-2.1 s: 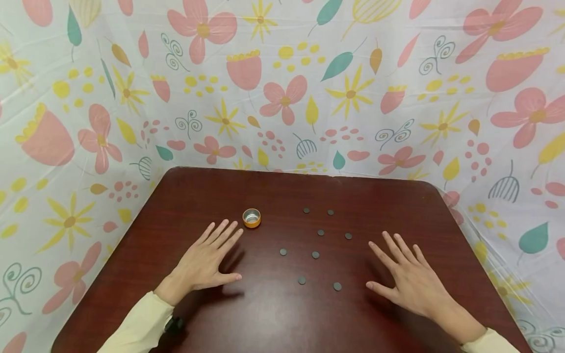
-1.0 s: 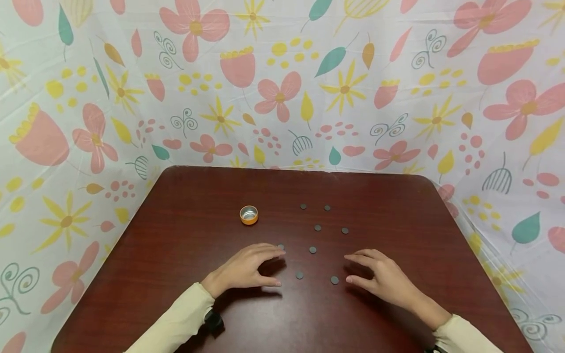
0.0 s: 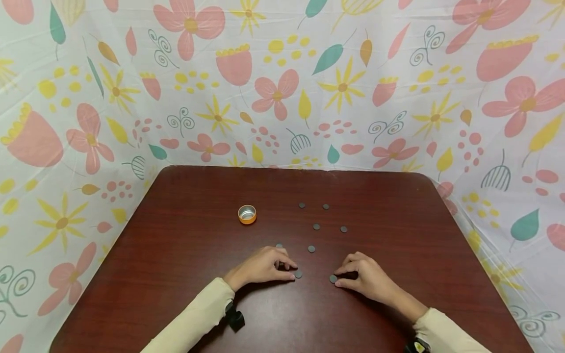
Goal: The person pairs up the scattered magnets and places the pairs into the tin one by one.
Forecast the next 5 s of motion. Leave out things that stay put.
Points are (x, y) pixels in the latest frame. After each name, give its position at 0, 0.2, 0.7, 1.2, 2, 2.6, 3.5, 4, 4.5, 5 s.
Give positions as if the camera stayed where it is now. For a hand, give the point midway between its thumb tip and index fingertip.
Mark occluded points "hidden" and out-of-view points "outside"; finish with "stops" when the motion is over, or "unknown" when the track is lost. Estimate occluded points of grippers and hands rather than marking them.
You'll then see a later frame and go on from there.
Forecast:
round dark gray magnet: (298, 275) (298, 274) (304, 277) (313, 277) (313, 276) (313, 277) (313, 277) (312, 277) (314, 275) (317, 273)
round dark gray magnet: (333, 278) (332, 278) (326, 278) (320, 277) (319, 277) (320, 278) (319, 278) (317, 277) stops
left hand: (306, 274) (306, 275) (313, 276) (321, 277) (320, 273) (268, 219) (260, 212) stops
right hand: (343, 280) (342, 281) (336, 280) (329, 279) (328, 277) (332, 272) (320, 279) (320, 278) (324, 276) (326, 274)

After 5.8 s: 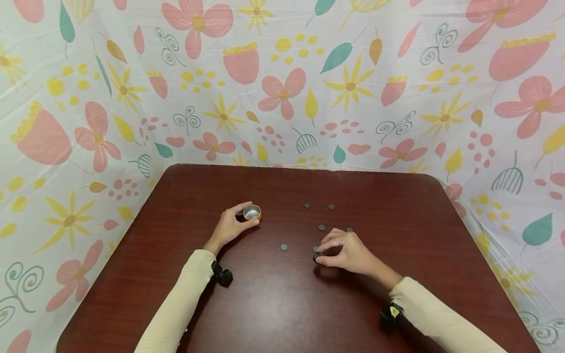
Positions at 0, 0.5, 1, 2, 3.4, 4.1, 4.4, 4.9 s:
round dark gray magnet: (315, 257) (295, 229) (268, 210) (249, 209) hidden hidden hidden hidden
round dark gray magnet: (319, 257) (297, 228) (271, 209) (252, 208) hidden hidden hidden hidden
left hand: (264, 212) (264, 213) (264, 212) (264, 211) (278, 235) (294, 246) stops
right hand: (326, 256) (304, 229) (277, 211) (262, 211) (335, 236) (328, 248) stops

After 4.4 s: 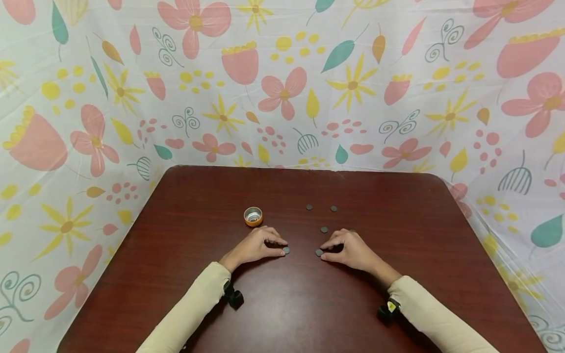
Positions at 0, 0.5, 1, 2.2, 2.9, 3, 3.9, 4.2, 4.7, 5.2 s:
round dark gray magnet: (286, 250) (289, 251) (297, 251) (299, 252) (299, 252) (298, 252) (298, 251) stops
round dark gray magnet: (319, 252) (316, 252) (310, 252) (306, 252) hidden hidden (303, 250) stops
left hand: (296, 250) (298, 251) (307, 252) (304, 243) (264, 213) stops
right hand: (329, 254) (327, 253) (320, 253) (318, 248) (307, 249) (306, 251) (307, 253) (308, 252) stops

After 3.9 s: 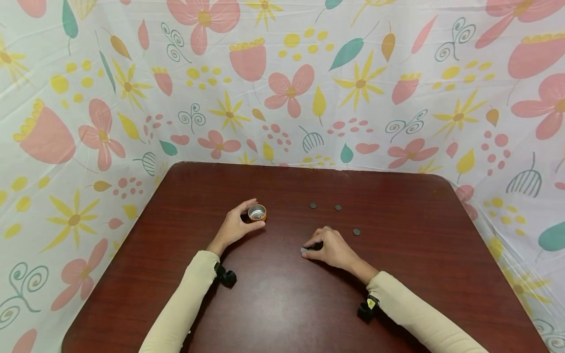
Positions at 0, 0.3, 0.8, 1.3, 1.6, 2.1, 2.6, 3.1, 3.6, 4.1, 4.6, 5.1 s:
round dark gray magnet: (303, 250) (303, 250) (307, 249) (305, 246) (298, 235) (274, 209) (254, 209) (254, 211) hidden hidden hidden hidden
round dark gray magnet: (307, 249) (308, 249) (310, 248) (309, 245) (302, 234) (277, 208) (258, 209) (256, 210) hidden hidden hidden hidden
left hand: (269, 212) (269, 212) (268, 212) (269, 212) (269, 212) (269, 212) (268, 211) (268, 211) (268, 211) (280, 208) (314, 217) (336, 225)
right hand: (311, 252) (312, 251) (316, 249) (314, 247) (308, 236) (282, 212) (267, 211) (267, 212) (279, 207) (321, 207) (369, 219) (369, 228)

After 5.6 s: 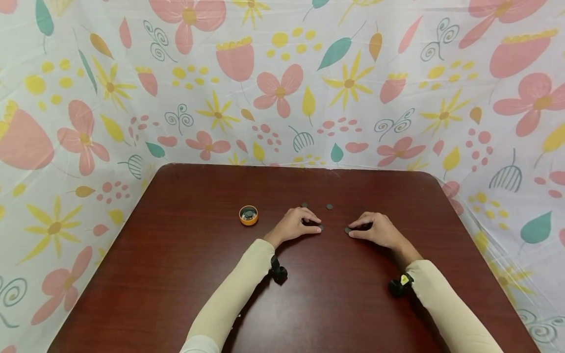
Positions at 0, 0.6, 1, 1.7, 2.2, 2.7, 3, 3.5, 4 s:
round dark gray magnet: (320, 227) (322, 228) (327, 229) stops
round dark gray magnet: (347, 230) (346, 230) (339, 230) (336, 230) stops
left hand: (330, 227) (332, 230) (336, 231) (339, 231) (340, 232) (338, 228) (316, 216) (264, 208) (258, 212)
right hand: (358, 230) (356, 231) (350, 230) (345, 231) (345, 231) (346, 230) (349, 228) (343, 226) (338, 231)

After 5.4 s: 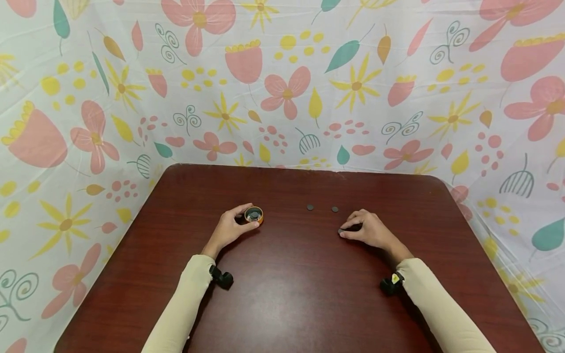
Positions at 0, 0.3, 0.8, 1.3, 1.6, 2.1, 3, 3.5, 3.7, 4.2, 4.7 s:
round dark gray magnet: (340, 231) (340, 231) (333, 226) (304, 213) (280, 210) (252, 212) (250, 214) hidden hidden hidden hidden
round dark gray magnet: (343, 230) (343, 230) (336, 224) (308, 211) (283, 208) (256, 210) (253, 211) hidden hidden hidden hidden
left hand: (264, 214) (264, 215) (264, 215) (264, 215) (264, 214) (263, 214) (263, 214) (260, 207) (263, 201) (309, 193) (325, 204)
right hand: (350, 233) (349, 233) (343, 228) (314, 215) (290, 211) (268, 211) (266, 213) (284, 208) (301, 203) (344, 201) (347, 208)

